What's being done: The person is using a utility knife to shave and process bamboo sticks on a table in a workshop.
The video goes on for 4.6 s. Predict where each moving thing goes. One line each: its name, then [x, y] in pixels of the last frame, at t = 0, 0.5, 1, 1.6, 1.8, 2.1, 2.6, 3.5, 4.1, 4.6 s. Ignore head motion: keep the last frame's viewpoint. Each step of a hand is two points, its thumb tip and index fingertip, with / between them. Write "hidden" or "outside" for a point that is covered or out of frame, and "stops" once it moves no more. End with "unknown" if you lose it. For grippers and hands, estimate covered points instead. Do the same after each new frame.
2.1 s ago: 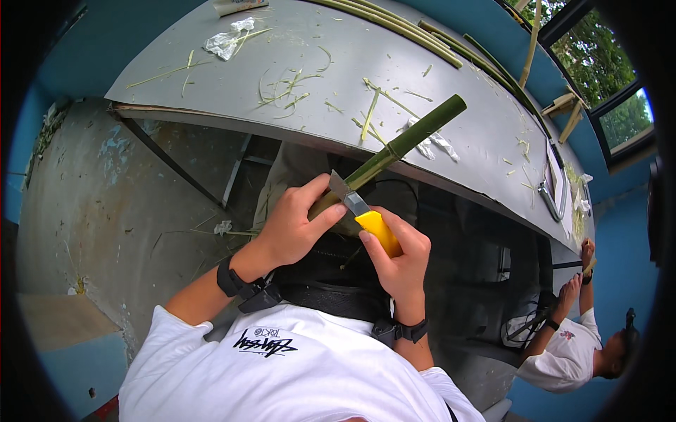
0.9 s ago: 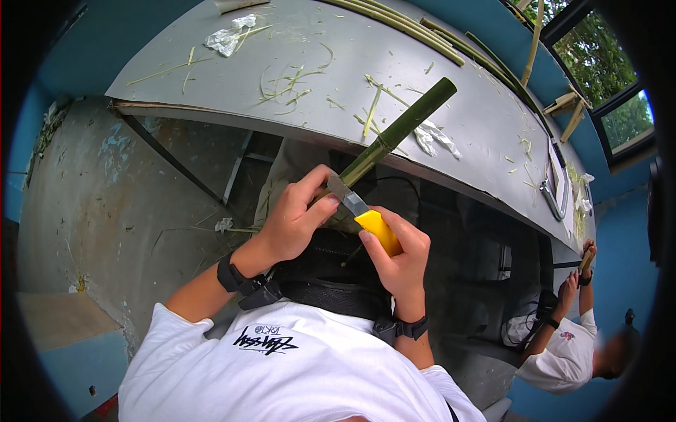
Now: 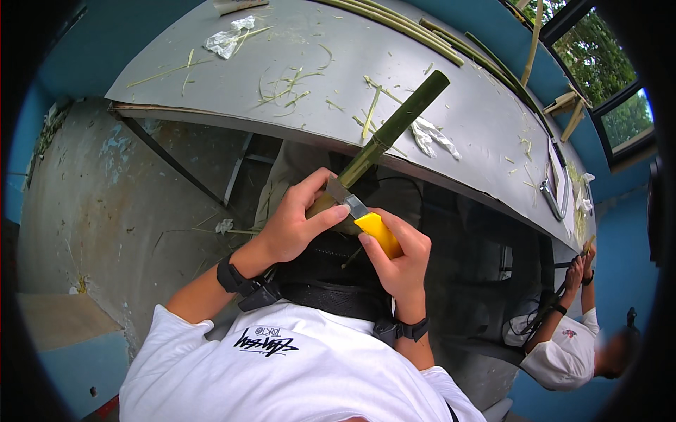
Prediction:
green bamboo stick: [350, 175] [349, 172] [346, 176] [345, 178] [345, 178] [348, 180] [344, 179] [340, 180] stops
left hand: [346, 210]/[341, 195] [345, 209]/[344, 191] [341, 212]/[342, 193] [343, 213]/[345, 194] [346, 211]/[347, 191] [350, 211]/[351, 193] [347, 210]/[338, 198] [349, 207]/[333, 207] [350, 203]/[339, 205] [350, 202]/[338, 196]

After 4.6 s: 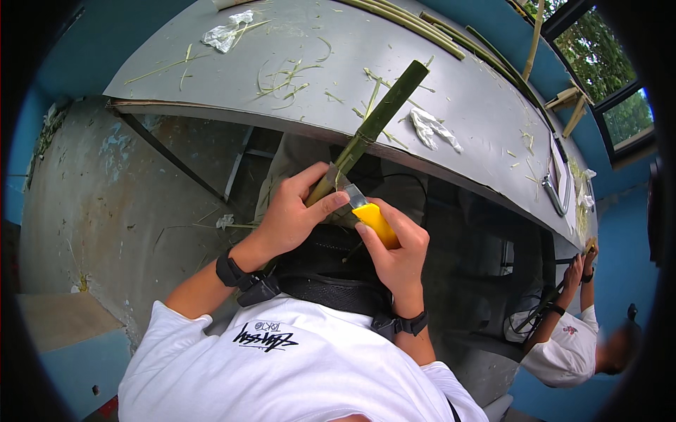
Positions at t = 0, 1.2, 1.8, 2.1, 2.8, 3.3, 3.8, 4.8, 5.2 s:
green bamboo stick: [335, 173] [336, 175] [333, 175] [333, 175] [335, 174] [331, 175] [336, 174] [334, 174] [239, 130]
left hand: [349, 195]/[338, 189] [350, 200]/[335, 201] [347, 198]/[333, 200] [346, 198]/[334, 199] [348, 201]/[335, 197] [348, 199]/[320, 200] [347, 190]/[344, 175] [337, 188]/[337, 175] [239, 106]/[262, 82]

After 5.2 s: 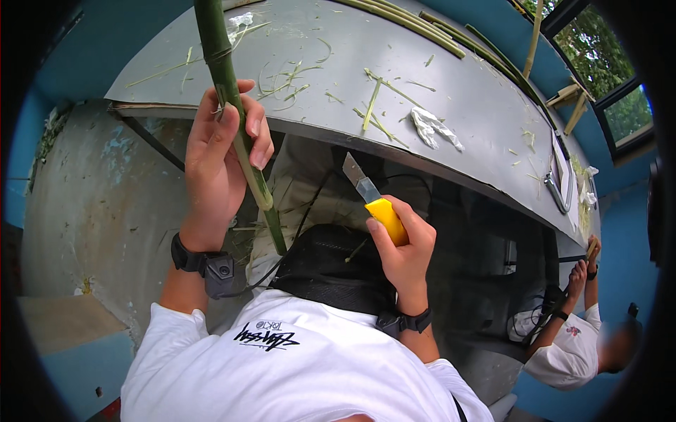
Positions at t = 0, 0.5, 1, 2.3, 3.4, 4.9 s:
green bamboo stick: [239, 132] [336, 163] [259, 113] [361, 119] [358, 109] [385, 199]
yellow utility knife: [377, 206] [376, 193] [242, 144] [329, 177] [311, 181] [334, 232]
left hand: [239, 108]/[261, 84] [338, 210]/[330, 160] [257, 127]/[291, 107] [335, 193]/[315, 177] [327, 196]/[295, 181] [332, 264]/[332, 232]
right hand: [368, 220]/[381, 199] [366, 232]/[380, 197] [314, 227]/[312, 188] [365, 198]/[339, 199] [360, 198]/[335, 203] [448, 183]/[450, 162]

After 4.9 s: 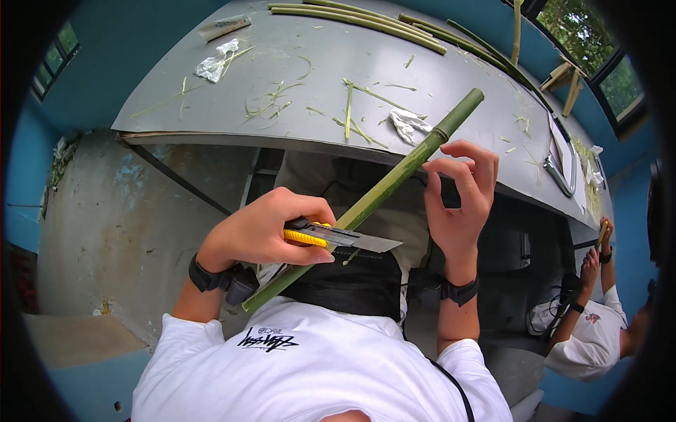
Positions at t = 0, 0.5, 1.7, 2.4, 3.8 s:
green bamboo stick: [372, 200] [356, 207] [336, 179] [325, 183] [333, 178]
yellow utility knife: [325, 235] [190, 129] [271, 150] [251, 158] [268, 168]
left hand: [326, 266]/[324, 235] [195, 167]/[221, 150] [280, 160]/[256, 153] [258, 170]/[221, 171] [279, 177]/[257, 170]
right hand: [436, 178]/[431, 156] [437, 206]/[441, 192] [348, 241]/[347, 238] [344, 246]/[348, 234] [350, 246]/[353, 230]

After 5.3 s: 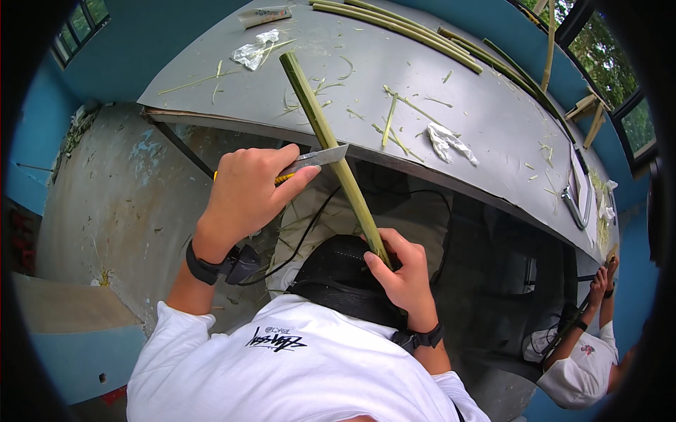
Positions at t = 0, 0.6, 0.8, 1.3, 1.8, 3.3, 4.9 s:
green bamboo stick: [351, 188] [346, 189] [312, 221] [362, 171] [355, 182] [357, 185] [352, 181]
yellow utility knife: [287, 166] [277, 170] [161, 118] [246, 141] [294, 169] [292, 175] [288, 173]
left hand: [312, 169]/[277, 173] [299, 162]/[262, 170] [185, 96]/[166, 125] [258, 138]/[234, 149] [318, 175]/[287, 177] [311, 182]/[285, 178] [310, 178]/[281, 179]
right hand: [366, 257]/[371, 239] [367, 262]/[370, 234] [362, 278]/[360, 249] [374, 251]/[372, 232] [368, 254]/[368, 233] [370, 257]/[366, 237] [369, 252]/[373, 226]

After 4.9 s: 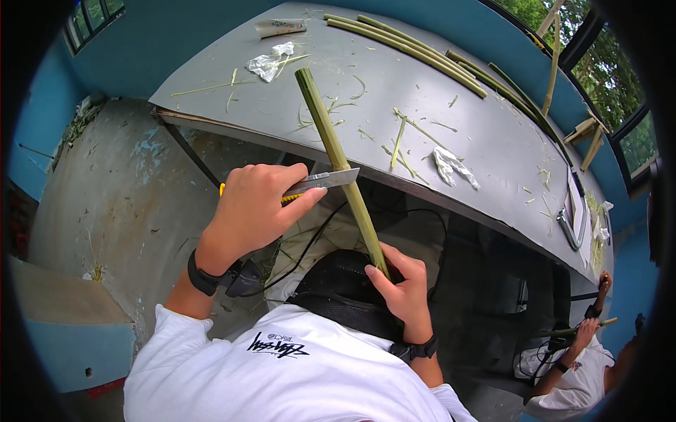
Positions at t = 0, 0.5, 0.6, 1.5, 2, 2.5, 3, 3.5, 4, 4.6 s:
green bamboo stick: [355, 198] [355, 200] [354, 200] [347, 207] [356, 201] [357, 202] [350, 215] [348, 215] [347, 219] [347, 222]
yellow utility knife: [295, 187] [293, 184] [292, 184] [156, 118] [269, 173] [291, 190] [271, 163] [265, 162] [256, 158] [245, 160]
left hand: [316, 193]/[288, 192] [315, 189]/[288, 187] [313, 189]/[286, 188] [174, 103]/[160, 127] [294, 178]/[266, 174] [316, 199]/[290, 192] [295, 171]/[267, 170] [287, 167]/[258, 167] [280, 159]/[253, 161] [268, 161]/[239, 170]
right hand: [367, 268]/[373, 243] [366, 270]/[372, 247] [365, 270]/[371, 247] [365, 283]/[365, 258] [368, 274]/[365, 255] [368, 275]/[368, 256] [366, 275]/[374, 258] [366, 278]/[372, 262] [371, 279]/[370, 273] [372, 281]/[375, 267]

